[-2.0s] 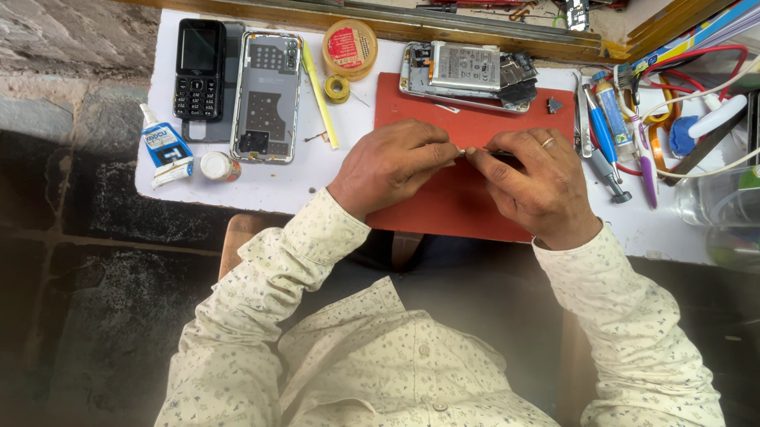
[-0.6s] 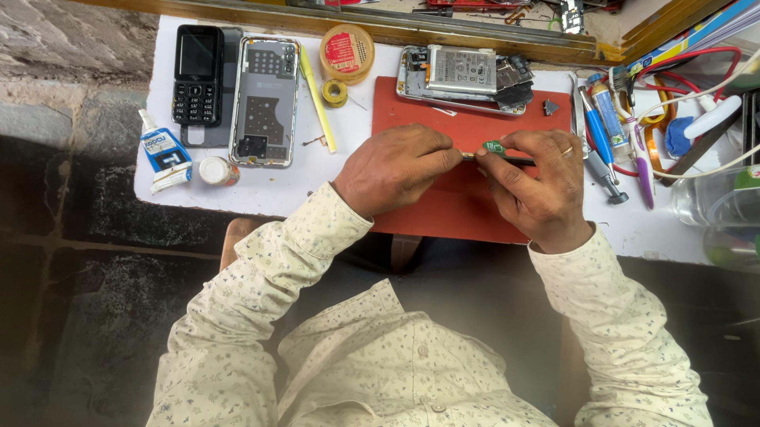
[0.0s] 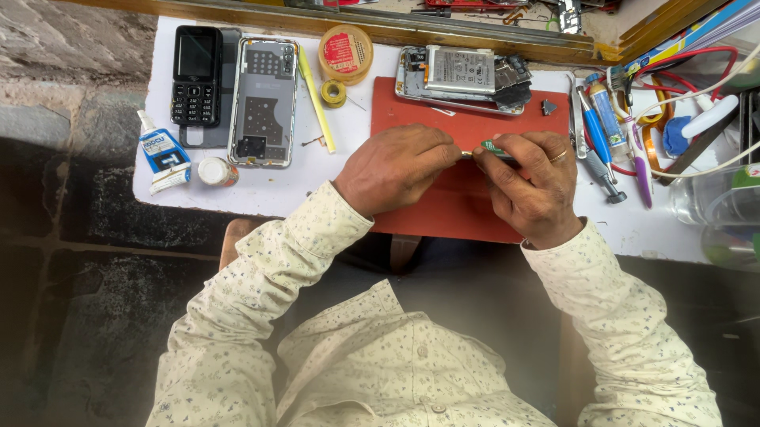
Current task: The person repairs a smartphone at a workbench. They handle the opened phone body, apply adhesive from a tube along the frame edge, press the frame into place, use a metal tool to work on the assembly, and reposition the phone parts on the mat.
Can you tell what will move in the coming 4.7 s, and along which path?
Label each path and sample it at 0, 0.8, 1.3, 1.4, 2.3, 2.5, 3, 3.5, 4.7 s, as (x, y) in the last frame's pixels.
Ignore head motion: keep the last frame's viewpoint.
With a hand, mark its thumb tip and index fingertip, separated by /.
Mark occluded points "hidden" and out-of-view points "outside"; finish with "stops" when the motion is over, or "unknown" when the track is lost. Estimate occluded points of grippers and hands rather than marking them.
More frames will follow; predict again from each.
left hand: (441, 166)/(453, 154) (442, 173)/(463, 159) (443, 176)/(466, 163) (439, 177)/(463, 165) (439, 177)/(448, 167) (440, 177)/(448, 166) (438, 174)/(451, 162) (442, 174)/(450, 161) (453, 173)/(453, 156)
right hand: (483, 160)/(478, 151) (490, 167)/(481, 158) (491, 175)/(477, 164) (487, 175)/(474, 165) (483, 175)/(474, 165) (484, 173)/(475, 164) (485, 174)/(464, 161) (490, 170)/(471, 158) (466, 152)/(461, 101)

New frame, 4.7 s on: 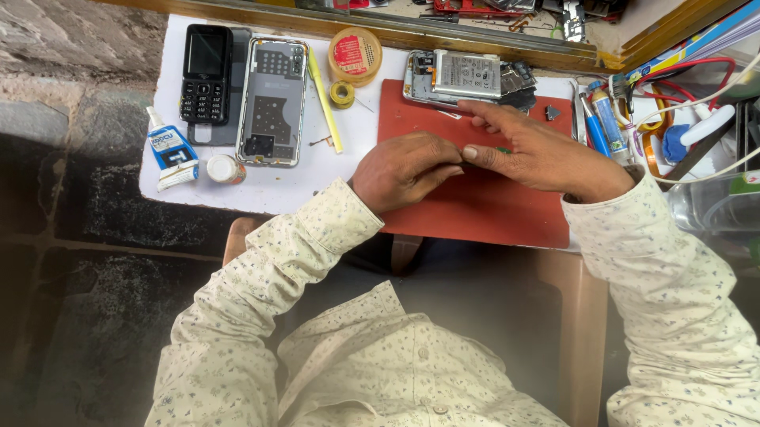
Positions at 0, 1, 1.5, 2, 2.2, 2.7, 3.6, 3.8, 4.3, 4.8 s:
opened smartphone with black screen and green tab: (475, 159) (477, 162) (478, 160) (479, 154) (477, 152) (481, 145) stops
left hand: (456, 177)/(456, 159) (455, 178)/(454, 133) (458, 175)/(458, 131) (461, 170)/(462, 126) (461, 167)/(460, 123) (462, 163)/(486, 129) (463, 158)/(484, 127) stops
right hand: (469, 156)/(464, 106) (462, 167)/(468, 138) (466, 160)/(501, 159) (469, 153)/(506, 153) (466, 150)/(506, 149) (475, 137)/(503, 135) (479, 133)/(511, 137) stops

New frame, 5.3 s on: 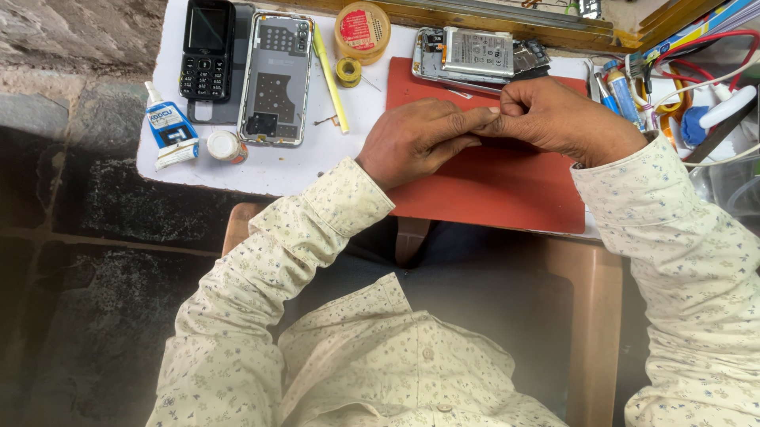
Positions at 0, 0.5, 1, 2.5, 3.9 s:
opened smartphone with black screen and green tab: (489, 130) (489, 130) (489, 131) (501, 118) (474, 93)
left hand: (469, 145)/(492, 111) (469, 145)/(492, 111) (470, 144)/(492, 111) (467, 119)/(461, 54) (448, 102)/(452, 76)
right hand: (483, 123)/(524, 124) (485, 121)/(523, 125) (482, 120)/(523, 125) (538, 138)/(532, 110) (493, 140)/(510, 131)

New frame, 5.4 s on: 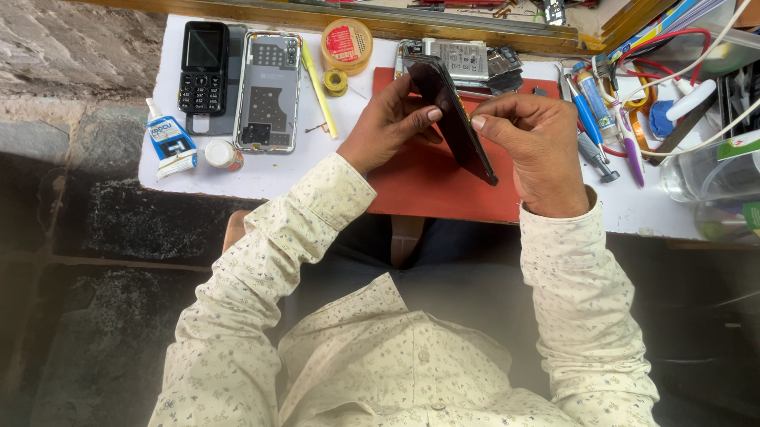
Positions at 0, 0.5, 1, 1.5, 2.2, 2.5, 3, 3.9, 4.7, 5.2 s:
opened smartphone with black screen and green tab: (454, 119) (454, 117) (454, 105) (468, 80) (460, 85) (461, 86) (459, 85) (467, 87) (462, 102) (451, 137)
left hand: (436, 112)/(438, 77) (436, 112)/(438, 78) (435, 103)/(433, 83) (429, 101)/(441, 85) (426, 101)/(433, 90) (426, 101)/(434, 91) (423, 100)/(432, 90) (426, 104)/(437, 88) (405, 83)/(432, 81) (415, 109)/(430, 81)
right hand: (478, 123)/(476, 112) (477, 123)/(478, 111) (481, 128)/(481, 105) (486, 104)/(486, 89) (477, 158)/(470, 143) (493, 134)/(487, 110) (526, 128)/(525, 96) (478, 125)/(490, 95) (484, 135)/(492, 122) (458, 169)/(464, 148)

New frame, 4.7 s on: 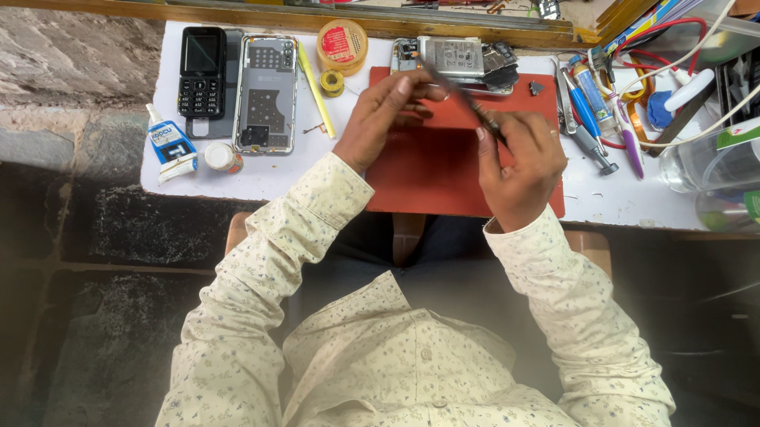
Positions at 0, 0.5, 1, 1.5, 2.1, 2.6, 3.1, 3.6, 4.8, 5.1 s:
opened smartphone with black screen and green tab: (461, 98) (451, 134) (452, 133) (457, 133) (463, 145) stops
left hand: (403, 81)/(431, 78) (414, 107)/(428, 79) (414, 105)/(425, 75) (411, 99)/(423, 88) (434, 162)/(428, 113) (428, 158)/(445, 146) (429, 157)/(446, 146) (429, 156)/(447, 144) (430, 160)/(461, 143) (430, 160)/(461, 142)
right hand: (484, 131)/(491, 118) (459, 166)/(464, 145) (454, 178)/(472, 129) (480, 153)/(490, 140) (490, 160)/(501, 143) (484, 163)/(491, 147) (483, 155)/(470, 145) (484, 151)/(474, 142) (487, 155)/(479, 148) (491, 159)/(476, 145)

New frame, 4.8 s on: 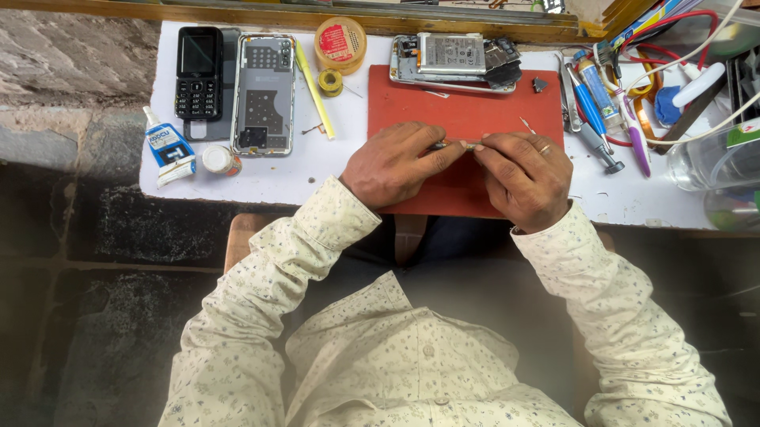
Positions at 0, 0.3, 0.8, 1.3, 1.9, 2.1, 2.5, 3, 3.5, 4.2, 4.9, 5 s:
left hand: (431, 160)/(463, 142) (431, 159)/(463, 141) (440, 157)/(446, 134) (433, 154)/(448, 140) (432, 154)/(447, 138) stops
right hand: (488, 154)/(481, 148) (493, 159)/(478, 144) (481, 150)/(477, 142) (487, 149)/(478, 142) (485, 152)/(467, 137) (485, 152)/(466, 137) (481, 149)/(465, 137) (483, 150)/(464, 135) (489, 151)/(474, 138) (486, 148)/(478, 136) (490, 149)/(472, 136) (490, 149)/(471, 136)

